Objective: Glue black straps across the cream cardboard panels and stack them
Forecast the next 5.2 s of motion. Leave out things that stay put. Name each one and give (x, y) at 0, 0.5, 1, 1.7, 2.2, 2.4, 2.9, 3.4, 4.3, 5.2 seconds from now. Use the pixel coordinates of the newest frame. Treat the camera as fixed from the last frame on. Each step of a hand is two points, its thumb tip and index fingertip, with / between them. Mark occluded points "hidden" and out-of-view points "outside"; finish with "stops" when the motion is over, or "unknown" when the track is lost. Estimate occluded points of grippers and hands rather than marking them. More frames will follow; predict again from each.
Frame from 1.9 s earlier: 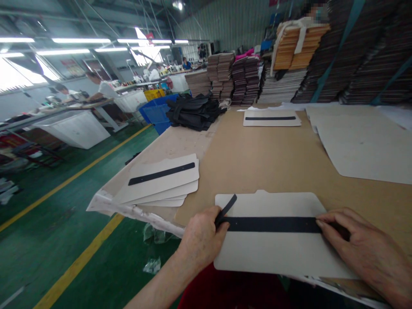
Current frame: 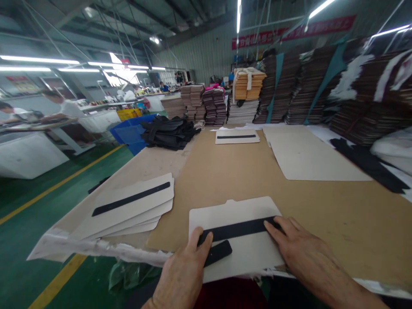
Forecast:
cream cardboard panel: (238, 239) (241, 209) (243, 178) (235, 140) stops
black strap: (238, 229) hidden hidden (235, 136) stops
black strap: (212, 254) (211, 215) (210, 177) (202, 147) (222, 141) (236, 139) (290, 164) (233, 232) (266, 256) (257, 211)
cream cardboard panel: (304, 153) (304, 153) (304, 153) (304, 153) (304, 153) (304, 153) (304, 159) (269, 224) (259, 225) (259, 225)

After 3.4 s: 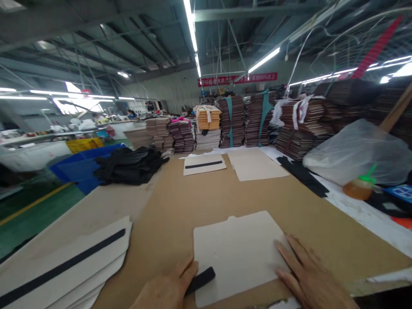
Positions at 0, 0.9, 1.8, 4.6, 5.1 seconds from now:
black strap: (200, 280) (232, 303) (224, 245) stops
cream cardboard panel: (239, 256) (228, 261) stops
left hand: (189, 293)/(202, 263) outside (187, 246)/(181, 259) (187, 253)/(184, 258) (187, 253)/(183, 256)
right hand: (284, 267)/(277, 244) (279, 267)/(284, 273) (263, 236)/(266, 239) unknown

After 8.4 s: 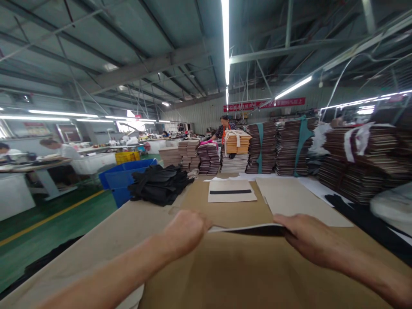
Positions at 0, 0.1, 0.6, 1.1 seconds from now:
black strap: (257, 230) (244, 196) (231, 199) (227, 189)
cream cardboard panel: (241, 228) (233, 197) (231, 202) (228, 193)
left hand: (202, 229)/(205, 233) (204, 198)/(206, 201) (212, 207)/(214, 208) (212, 196)/(215, 194)
right hand: (286, 228)/(277, 234) (263, 196)/(259, 197) (251, 204)/(246, 205) (250, 193)/(244, 188)

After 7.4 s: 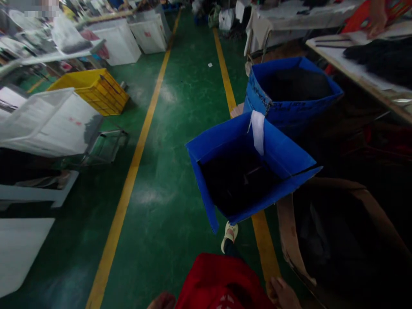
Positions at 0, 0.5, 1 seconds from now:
blue plastic box with white tag: (248, 170) (248, 170) (237, 168)

